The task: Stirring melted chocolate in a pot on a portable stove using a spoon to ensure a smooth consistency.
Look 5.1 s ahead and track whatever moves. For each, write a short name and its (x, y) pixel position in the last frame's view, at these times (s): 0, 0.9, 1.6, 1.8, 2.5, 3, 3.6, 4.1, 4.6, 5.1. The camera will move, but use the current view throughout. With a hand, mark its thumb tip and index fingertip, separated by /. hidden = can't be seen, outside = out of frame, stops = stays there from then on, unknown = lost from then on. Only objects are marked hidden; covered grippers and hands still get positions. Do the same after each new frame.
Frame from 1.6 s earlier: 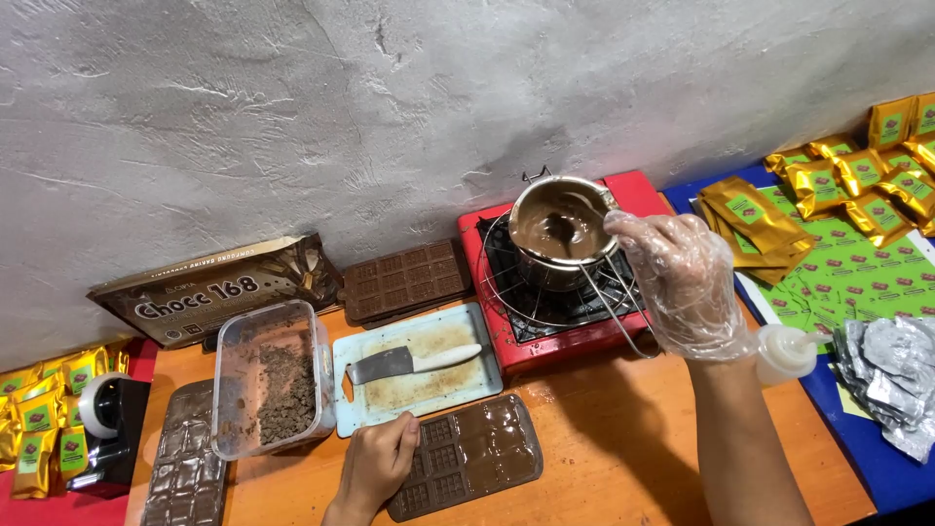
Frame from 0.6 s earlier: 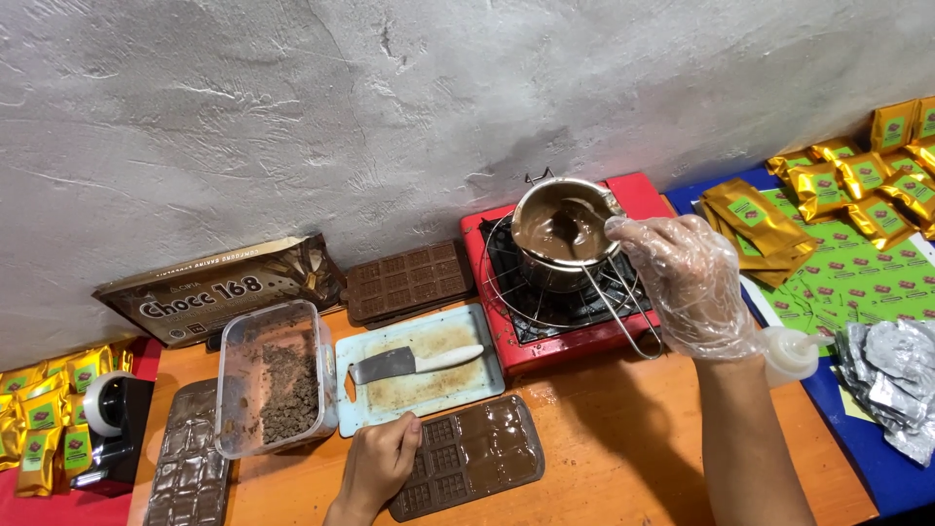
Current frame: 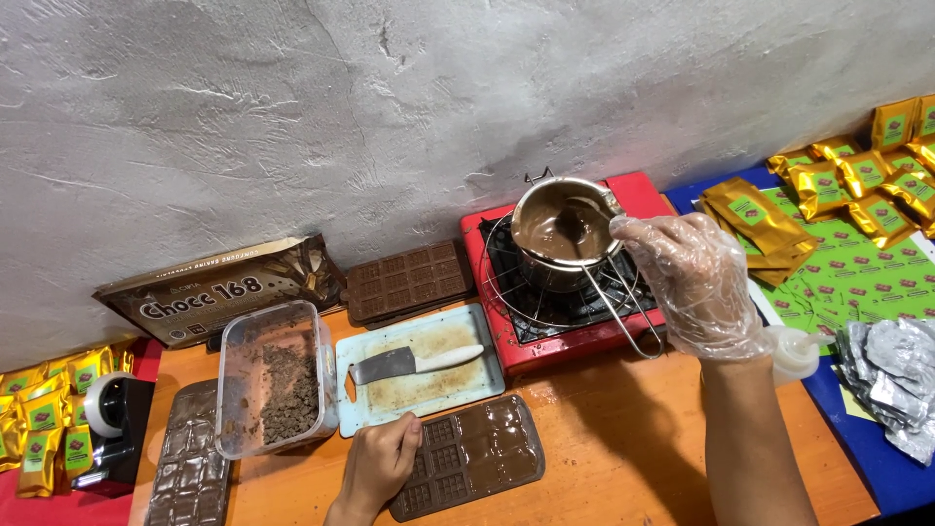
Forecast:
right hand: (627, 236)/(617, 228) (630, 235)/(620, 227) (629, 235)/(623, 227) (635, 235)/(625, 228) (627, 232)/(618, 228) (611, 242)/(603, 233) (628, 233)/(619, 227) (615, 246)/(603, 235) (610, 248)/(593, 234) (613, 251)/(594, 240)

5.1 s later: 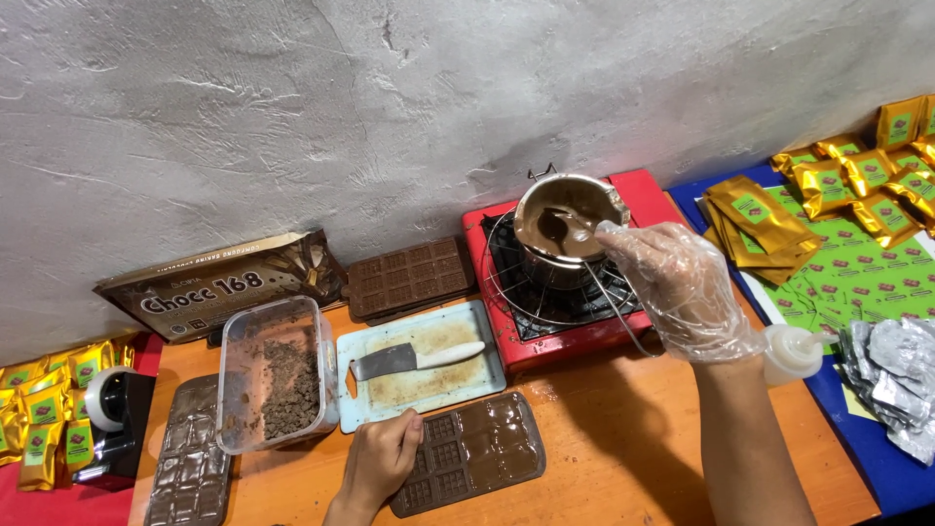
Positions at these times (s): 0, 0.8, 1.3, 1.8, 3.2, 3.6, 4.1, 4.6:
metal spoon: (586, 229) (590, 223) (587, 227) (581, 231) (578, 235) (609, 216) (629, 199) (617, 192)
left hand: (418, 419)/(416, 445) (418, 419)/(410, 448) (418, 420)/(414, 446) (418, 420)/(414, 447) (418, 420)/(415, 446) (417, 420)/(414, 446) (403, 408)/(407, 436) (390, 400)/(398, 429)
right hand: (616, 248)/(597, 236) (623, 243)/(604, 229) (615, 244)/(600, 231) (614, 250)/(593, 236) (613, 260)/(594, 246) (662, 216)/(643, 207) (704, 181)/(679, 184) (684, 180)/(670, 178)

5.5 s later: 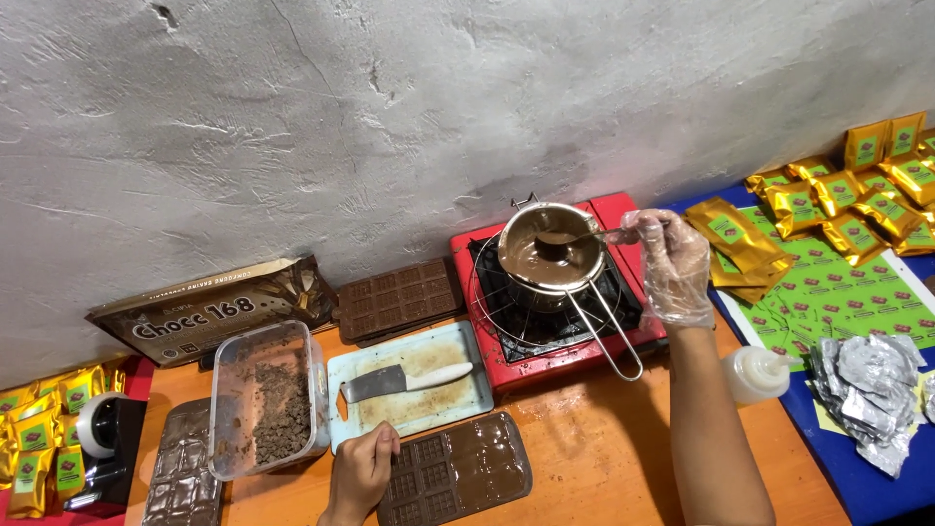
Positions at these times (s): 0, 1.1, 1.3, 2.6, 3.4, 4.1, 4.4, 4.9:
metal spoon: (596, 235) (594, 230) (593, 236) (595, 228) (602, 231) (602, 245) (594, 238) (582, 274)
right hand: (644, 220)/(629, 220) (649, 218)/(633, 225) (638, 218)/(624, 227) (651, 222)/(636, 225) (655, 223)/(636, 225) (644, 223)/(627, 231) (647, 228)/(631, 234) (621, 274)/(601, 265)

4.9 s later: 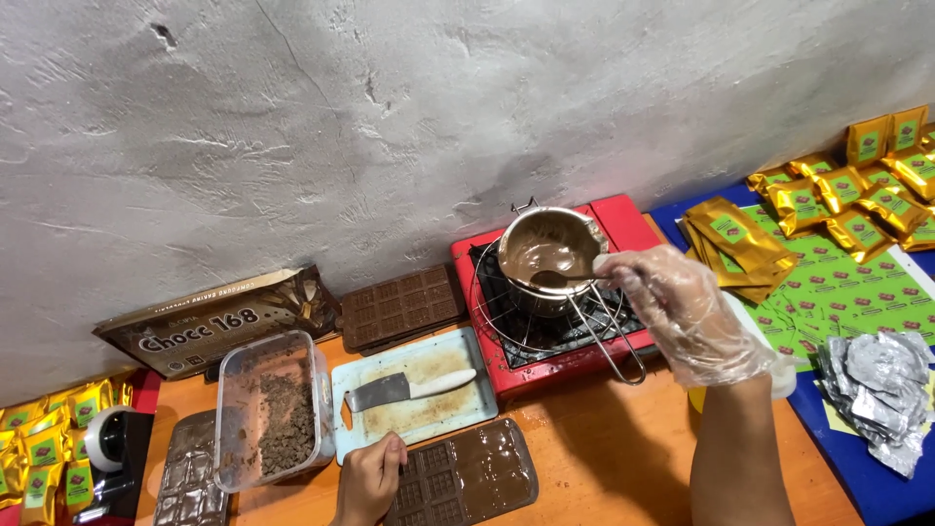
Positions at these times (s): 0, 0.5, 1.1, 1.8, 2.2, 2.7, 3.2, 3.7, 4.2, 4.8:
metal spoon: (581, 278) (593, 240) (597, 243) (561, 257) (548, 257) (588, 267) (590, 273) (584, 276) (569, 264) (560, 268)
right hand: (621, 276)/(601, 268) (624, 255)/(605, 239) (632, 251)/(616, 237) (588, 274)/(571, 257) (585, 280)/(556, 267) (624, 283)/(607, 266) (623, 278)/(606, 264) (622, 279)/(602, 266) (603, 268)/(589, 255) (582, 278)/(570, 260)

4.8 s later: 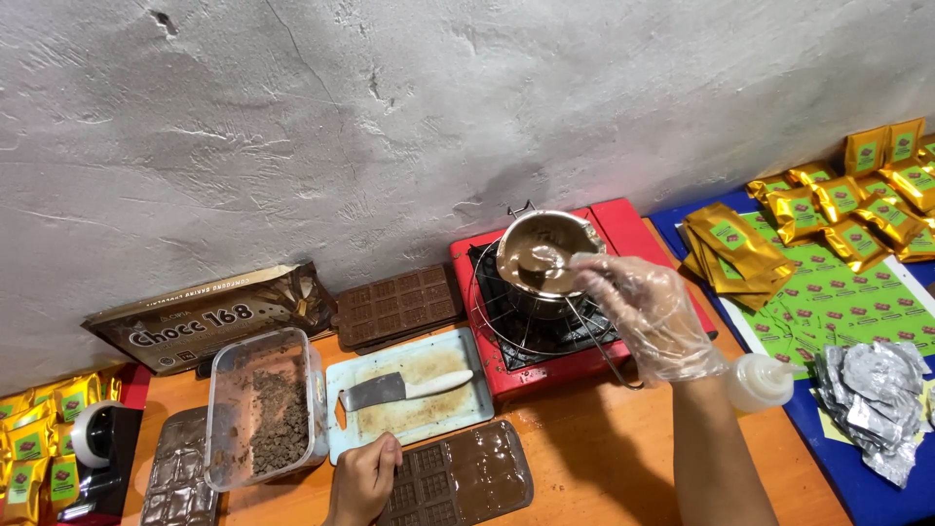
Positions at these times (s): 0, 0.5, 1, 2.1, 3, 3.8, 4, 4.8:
metal spoon: (562, 270) (567, 257) (578, 257) (585, 242) stops
right hand: (584, 282)/(572, 263) (594, 262)/(581, 251) (599, 256)/(590, 247) (612, 259)/(604, 240) (611, 267)/(599, 249) (622, 265)/(606, 252) (615, 265)/(604, 248) (617, 276)/(605, 255)

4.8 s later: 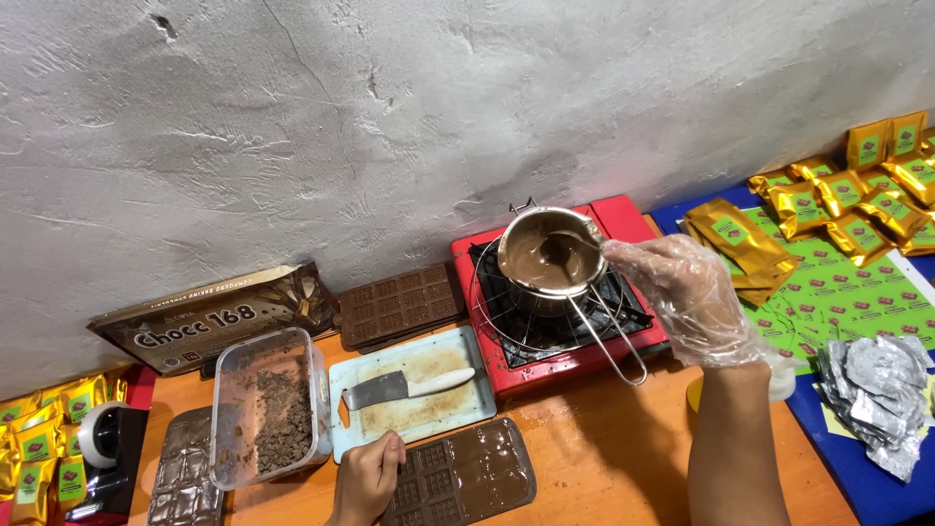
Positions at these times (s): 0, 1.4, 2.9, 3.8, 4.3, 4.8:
metal spoon: (587, 245) (585, 277) (594, 270) (589, 271) (586, 263) (603, 234)
right hand: (617, 273)/(605, 252) (618, 272)/(600, 258) (617, 251)/(613, 245) (606, 252)/(606, 249) (585, 260)/(581, 237) (642, 258)/(633, 236)

